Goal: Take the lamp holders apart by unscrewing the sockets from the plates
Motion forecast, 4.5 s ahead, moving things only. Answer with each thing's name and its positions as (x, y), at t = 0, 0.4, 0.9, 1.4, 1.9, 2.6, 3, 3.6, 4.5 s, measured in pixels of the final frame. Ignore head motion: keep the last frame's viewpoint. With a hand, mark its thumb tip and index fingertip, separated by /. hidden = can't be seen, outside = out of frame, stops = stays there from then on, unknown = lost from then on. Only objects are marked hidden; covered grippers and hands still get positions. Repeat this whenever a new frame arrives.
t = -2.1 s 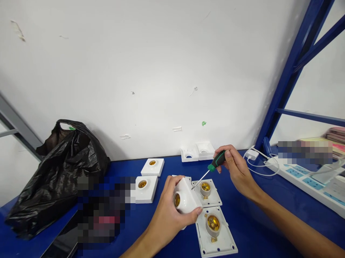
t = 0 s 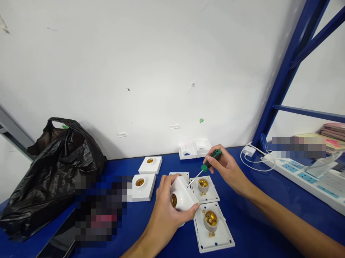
green-handled screwdriver: (205, 166) (218, 160) (228, 187) (230, 192) (233, 201) stops
left hand: (193, 204)/(183, 181) (192, 204)/(184, 177) (191, 201)/(183, 174) (191, 197)/(182, 173) (191, 201)/(183, 173) (202, 211)/(189, 174) (201, 212)/(187, 173) (201, 211)/(188, 172) (198, 213)/(188, 169)
right hand: (207, 157)/(210, 157) (217, 148)/(217, 147) (211, 175)/(214, 175) (212, 177)/(216, 177) (207, 176)/(207, 173) (204, 221)/(187, 179) (205, 225)/(190, 180) stops

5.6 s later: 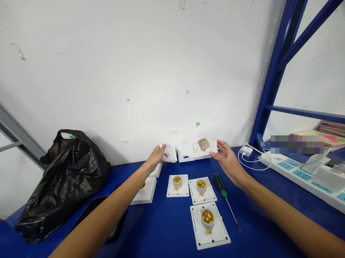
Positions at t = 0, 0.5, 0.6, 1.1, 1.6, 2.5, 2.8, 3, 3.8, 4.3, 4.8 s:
white plate with brass socket: (205, 148) (206, 146) (205, 148) (202, 150) (191, 168) (178, 218) (182, 218) (185, 219) (187, 213) stops
white plate with brass socket: (202, 190) (202, 190) (202, 190) (202, 190) (202, 190) (202, 190) (202, 190) (202, 190) (199, 181) stops
white plate with brass socket: (209, 224) (209, 224) (209, 224) (209, 224) (209, 224) (209, 224) (209, 224) (209, 224) (208, 209) (206, 208) (205, 206)
right hand: (209, 151)/(212, 142) (209, 151)/(213, 140) (209, 152)/(212, 141) (206, 155)/(209, 145) (199, 176)/(195, 156) (196, 182)/(193, 172) (208, 212)/(189, 179) (198, 178)/(194, 168) (210, 186)/(205, 179) (207, 193)/(206, 178) (203, 191)/(203, 177)

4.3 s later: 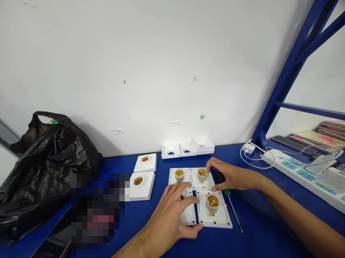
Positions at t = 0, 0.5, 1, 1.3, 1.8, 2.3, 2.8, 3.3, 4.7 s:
white plate with brass socket: (188, 211) (188, 210) (187, 209) (187, 210) (187, 209) (187, 210) (182, 215) stops
white lamp holder cover: (140, 185) (140, 185) (140, 185) (140, 185) (140, 185) (140, 185) (147, 182) (152, 179) (188, 174)
left hand: (199, 231)/(201, 205) (194, 227)/(197, 202) (193, 227)/(196, 204) (193, 225)/(196, 204) (195, 226)/(195, 203) (196, 232)/(196, 200) (148, 177)/(145, 165) (154, 180)/(155, 163) (188, 190)/(175, 163)
right hand: (212, 191)/(209, 175) (207, 189)/(206, 174) (206, 188)/(206, 174) (205, 188)/(206, 174) (205, 188)/(205, 174) (205, 188)/(202, 173) (205, 188)/(199, 170) (206, 188)/(199, 167) (199, 166)/(195, 171)

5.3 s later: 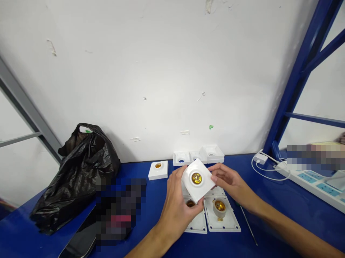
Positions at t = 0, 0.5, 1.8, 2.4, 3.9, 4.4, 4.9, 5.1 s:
green-handled screwdriver: (241, 208) (241, 208) (220, 165) (224, 162) (231, 166) (236, 190) (232, 196) (232, 196)
white lamp holder cover: (198, 180) (184, 173) (198, 186) (197, 187) (204, 194) (192, 177) (206, 186) (207, 187)
left hand: (196, 197)/(190, 168) (191, 183)/(177, 162) (202, 201)/(195, 172) (201, 202)/(194, 169) (205, 213)/(203, 173) (197, 187)/(187, 166) (204, 206)/(198, 168) (204, 210)/(201, 172)
right hand: (210, 177)/(206, 175) (219, 173)/(222, 172) (230, 153)/(225, 154) (238, 151)/(232, 149) (243, 153)/(237, 144) (219, 177)/(222, 177) (219, 210)/(204, 159) (217, 213)/(201, 167)

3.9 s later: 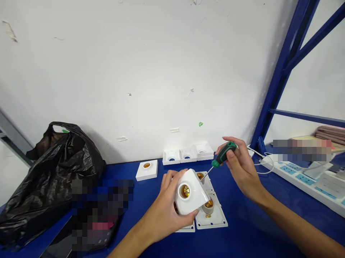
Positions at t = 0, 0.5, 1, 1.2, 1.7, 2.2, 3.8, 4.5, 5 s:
green-handled screwdriver: (216, 163) (223, 186) (223, 195) stops
white lamp holder cover: (190, 193) (179, 177) (192, 185) (193, 186) (190, 183) (148, 158) hidden (188, 153) (188, 153)
white plate with brass socket: hidden hidden hidden hidden (203, 180) (202, 160) (212, 147) (194, 172) (153, 199)
left hand: (193, 212)/(191, 171) (184, 186)/(175, 165) (192, 205)/(186, 167) (192, 209)/(189, 171) (189, 201)/(184, 168) (145, 154)/(152, 151) unknown
right hand: (229, 149)/(223, 140) (208, 174)/(211, 174) (205, 208)/(192, 157) (204, 212)/(189, 165) (201, 199)/(192, 166) (208, 162)/(204, 151) (217, 146)/(214, 143) (205, 179)/(198, 156) (198, 180)/(193, 172)

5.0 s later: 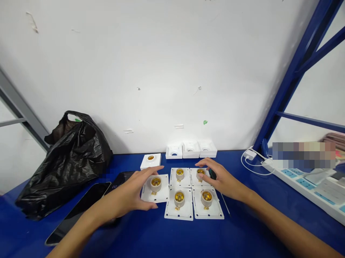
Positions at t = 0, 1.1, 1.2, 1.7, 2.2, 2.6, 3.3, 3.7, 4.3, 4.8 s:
green-handled screwdriver: (219, 191) (219, 191) (219, 191) (219, 191) (219, 191) (219, 191) (219, 191) (219, 191) (224, 189) (212, 157)
white plate with brass socket: (156, 188) (159, 204) (161, 204) (165, 203) (168, 204) (171, 204) (159, 207) stops
white square lamp holder: (151, 161) (151, 161) (151, 161) (151, 161) (151, 161) (151, 161) (151, 161) (154, 162) (158, 157) (177, 174)
left hand: (156, 206)/(162, 169) (166, 226)/(173, 183) (169, 225)/(176, 183) (171, 222)/(180, 188) (179, 228)/(185, 187) (182, 227)/(186, 188) (180, 201)/(179, 175) (161, 170)/(159, 158) (164, 164)/(159, 147) (184, 191)/(180, 159)
right hand: (199, 175)/(194, 167) (201, 177)/(196, 171) (201, 177)/(196, 171) (201, 176)/(197, 171) (203, 175)/(200, 172) (205, 166)/(203, 165) (209, 164)/(208, 168) (208, 165)/(209, 166) (211, 174)/(211, 172) (218, 146)/(215, 147)

